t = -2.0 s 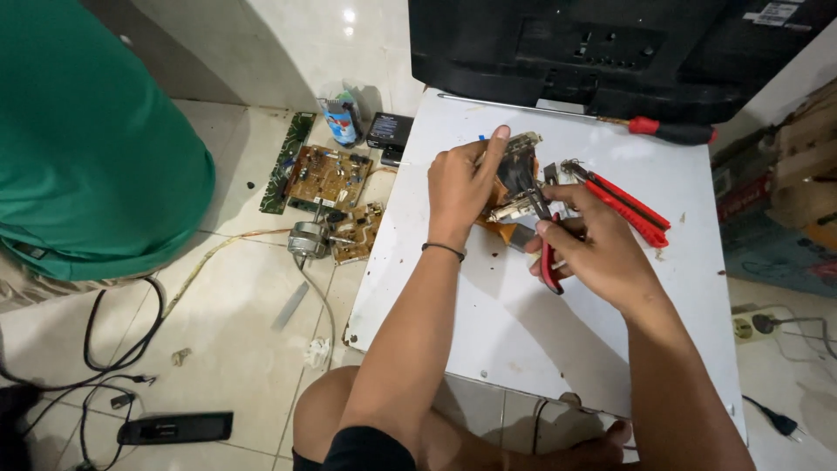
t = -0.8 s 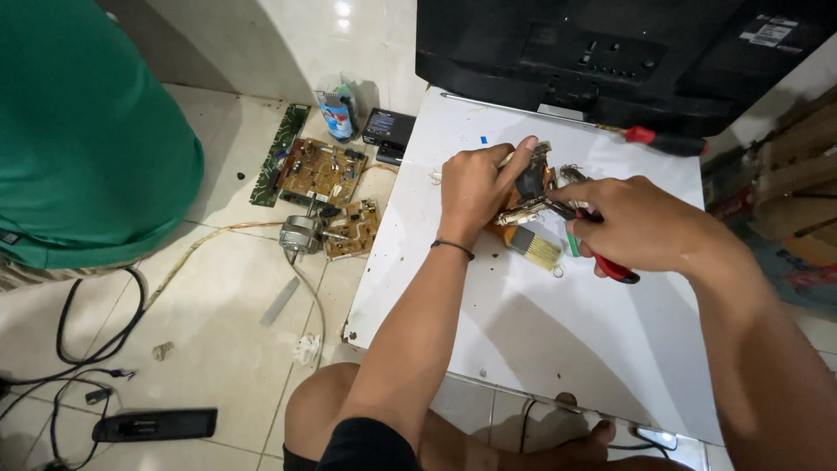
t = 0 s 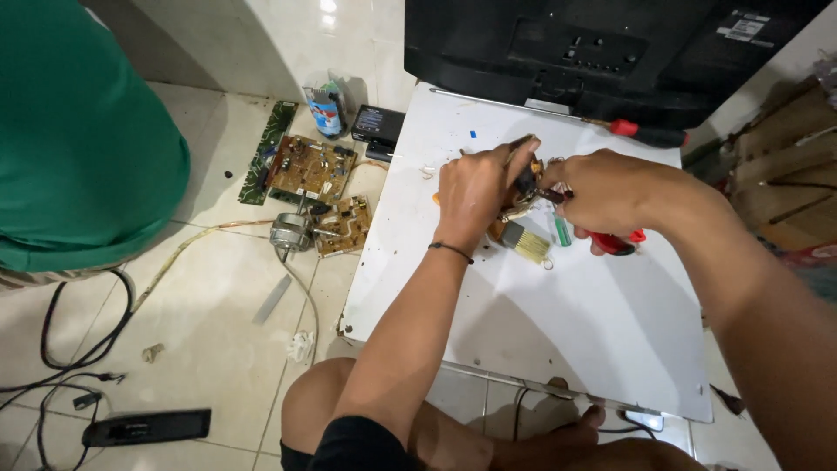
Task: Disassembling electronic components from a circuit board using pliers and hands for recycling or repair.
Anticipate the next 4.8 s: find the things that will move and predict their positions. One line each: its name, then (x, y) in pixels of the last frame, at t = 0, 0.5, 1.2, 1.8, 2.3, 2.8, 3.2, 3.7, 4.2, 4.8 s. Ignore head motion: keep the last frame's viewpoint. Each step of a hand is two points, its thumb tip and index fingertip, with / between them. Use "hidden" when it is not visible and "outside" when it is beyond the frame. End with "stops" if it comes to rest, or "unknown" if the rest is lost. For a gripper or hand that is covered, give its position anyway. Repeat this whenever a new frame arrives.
red and black long-nose pliers: (582, 218) (568, 237) (587, 216) (575, 230) (557, 244) (594, 215) (589, 205) (583, 205) (575, 231) (585, 220)
left hand: (533, 148)/(508, 165) (530, 147)/(505, 169) (532, 155)/(504, 175) (533, 150)/(509, 175) (534, 148)/(510, 177) (534, 150)/(505, 176) (536, 150)/(509, 178) (541, 158)/(515, 189) (542, 159)/(513, 182) (547, 162)/(514, 188)
right hand: (597, 210)/(550, 199) (570, 212)/(566, 192) (579, 203)/(551, 205) (569, 208)/(559, 197) (558, 225)/(550, 207) (589, 229)/(564, 200) (584, 220)/(558, 197) (573, 220)/(552, 205) (564, 224)/(556, 209) (560, 226)/(554, 211)

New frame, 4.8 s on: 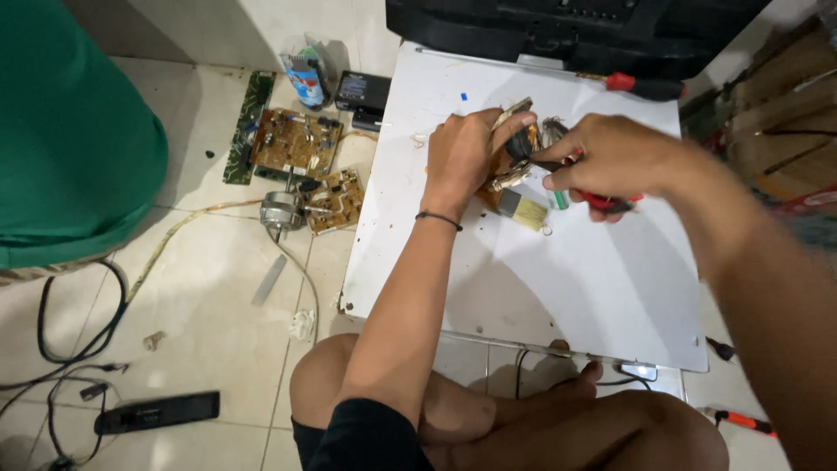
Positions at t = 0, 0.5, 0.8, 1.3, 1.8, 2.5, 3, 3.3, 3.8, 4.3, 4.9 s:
red and black long-nose pliers: (577, 181) (560, 203) (564, 193) (568, 191) (557, 201) (550, 198) (555, 195) (566, 170) (555, 195) (548, 202) (550, 203)
left hand: (536, 120)/(503, 151) (535, 120)/(505, 149) (542, 138)/(510, 158) (527, 142)/(505, 172) (524, 142)/(501, 166) (519, 141)/(496, 157) (531, 141)/(501, 165) (536, 149)/(501, 166) (525, 142)/(494, 159) (523, 135)/(501, 164) (531, 141)/(495, 166)
right hand: (552, 188)/(544, 173) (545, 200)/(537, 176) (557, 192)/(544, 169) (553, 191)/(544, 168) (545, 197)/(538, 175) (534, 198)/(532, 173) (533, 196)/(527, 173) (560, 178)/(549, 161) (542, 196)/(533, 171) (530, 196)/(532, 170) (527, 198)/(533, 160)

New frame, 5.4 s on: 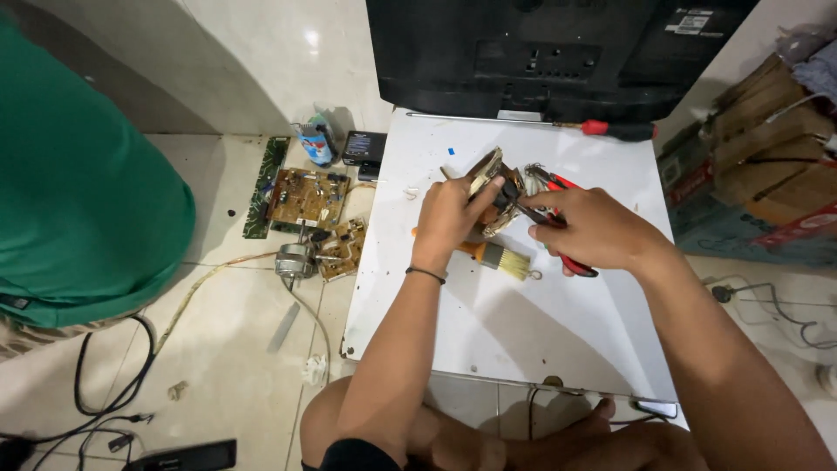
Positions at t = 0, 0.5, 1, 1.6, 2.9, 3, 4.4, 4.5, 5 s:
red and black long-nose pliers: (552, 230) (522, 229) (564, 230) (543, 235) stops
cream plastic deflection yoke: (489, 192) (489, 190) (493, 187) (481, 182) (483, 202) (482, 203) (435, 198) (432, 199) (400, 191)
copper-wound ferrite core half: (505, 188) (505, 186) (505, 179) (494, 172) (499, 194) (499, 194) (501, 197) (500, 200) (527, 196)
left hand: (507, 185)/(477, 212) (510, 181)/(481, 213) (498, 184)/(474, 199) (484, 170)/(469, 200) (453, 160)/(450, 216) (456, 161)/(451, 216) (363, 155)/(390, 180) (362, 153)/(389, 179) (331, 152)/(360, 166)
right hand: (542, 229)/(531, 210) (514, 232)/(517, 206) (556, 221)/(553, 191) (540, 183)/(544, 137) (505, 214)/(501, 158) (500, 207)/(507, 135) (510, 197)/(497, 179) (506, 199)/(492, 189) (518, 198)/(514, 176)

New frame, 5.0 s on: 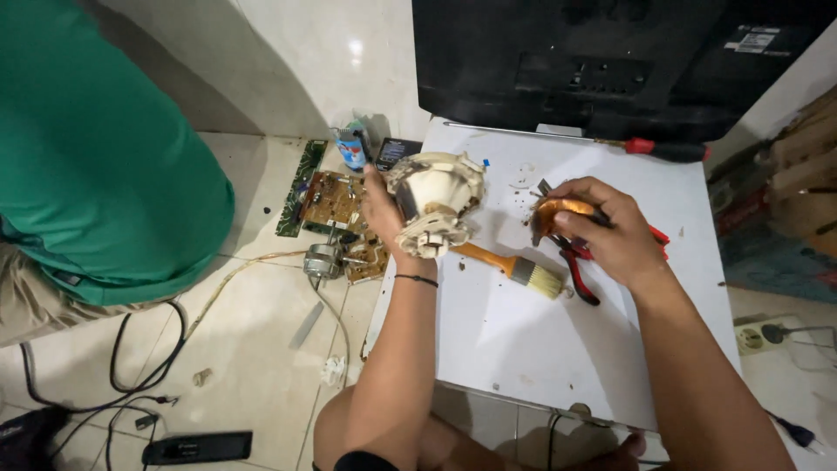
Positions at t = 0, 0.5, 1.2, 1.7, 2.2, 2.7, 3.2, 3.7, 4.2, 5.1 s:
cream plastic deflection yoke: (433, 200) (474, 179) (515, 182) (505, 178) stops
copper-wound ferrite core half: (562, 215) (557, 185) (575, 158) (560, 177) (554, 175) stops
left hand: (369, 159)/(396, 174) (427, 151)/(447, 183) (520, 177)/(495, 171) (529, 177)/(527, 166) (541, 190)/(548, 176) (534, 191)/(540, 179) (534, 191)/(545, 183) (531, 193)/(540, 191) (535, 192)/(543, 192) (534, 190)/(550, 189)
right hand: (553, 217)/(551, 193) (601, 180)/(568, 155) (543, 209)/(618, 127) (527, 218)/(589, 140) (541, 211)/(554, 153) (552, 193)/(546, 177) (559, 191)/(559, 181) (557, 192)/(557, 182) (555, 197)/(556, 192) (556, 196)/(561, 190)

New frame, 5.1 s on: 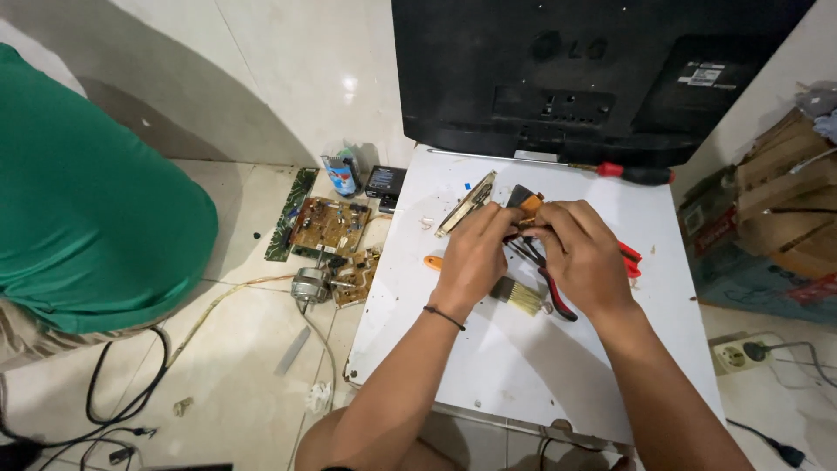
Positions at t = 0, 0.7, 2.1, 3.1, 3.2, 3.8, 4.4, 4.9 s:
red and black long-nose pliers: (547, 273) (547, 273) (546, 270) (581, 168) (562, 187) (553, 192) (551, 216) (550, 224)
copper-wound ferrite core half: (526, 208) (499, 172) (483, 154) (492, 140) (494, 142) (497, 149) (508, 159) (521, 159)
left hand: (510, 218)/(525, 217) (486, 199)/(497, 185) (468, 165)/(464, 163) (489, 148)/(476, 154) (491, 149)/(480, 159) (497, 154)/(488, 170) (508, 160)/(495, 174) (508, 164)/(497, 176)
right hand: (531, 222)/(536, 217) (547, 211)/(546, 191) (549, 281)/(556, 245) (585, 194)/(585, 159) (574, 195)/(559, 167) (571, 196)/(551, 171) (532, 216)/(536, 208) (540, 225)/(539, 246)

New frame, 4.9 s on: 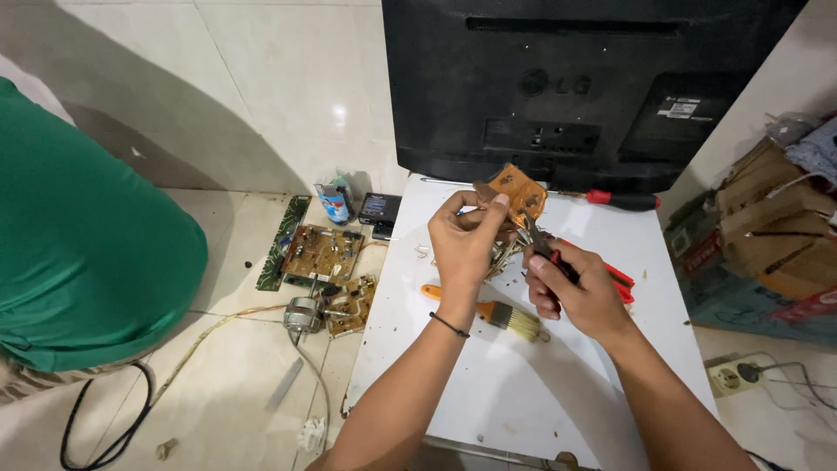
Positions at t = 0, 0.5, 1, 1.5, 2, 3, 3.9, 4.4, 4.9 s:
red and black long-nose pliers: (548, 259) (547, 253) (551, 258) (556, 256) (561, 248) (545, 246) stops
copper-wound ferrite core half: (515, 194) (478, 176) (476, 183) (476, 182) (505, 189) (495, 191) (500, 195) stops
left hand: (503, 199)/(492, 209) (467, 187)/(460, 197) (469, 189)/(461, 198) (470, 189)/(460, 199) (502, 201)/(492, 208) (509, 208)/(492, 219) (504, 206)/(490, 216) (512, 208)/(494, 218) (514, 209)/(496, 221)
right hand: (535, 257)/(535, 278) (538, 270)/(528, 256) (546, 262)/(549, 224) (549, 262)/(544, 228) (568, 242)/(547, 209) (554, 248)/(541, 216) (555, 252)/(546, 213) (556, 252)/(549, 216) (548, 263)/(553, 232)

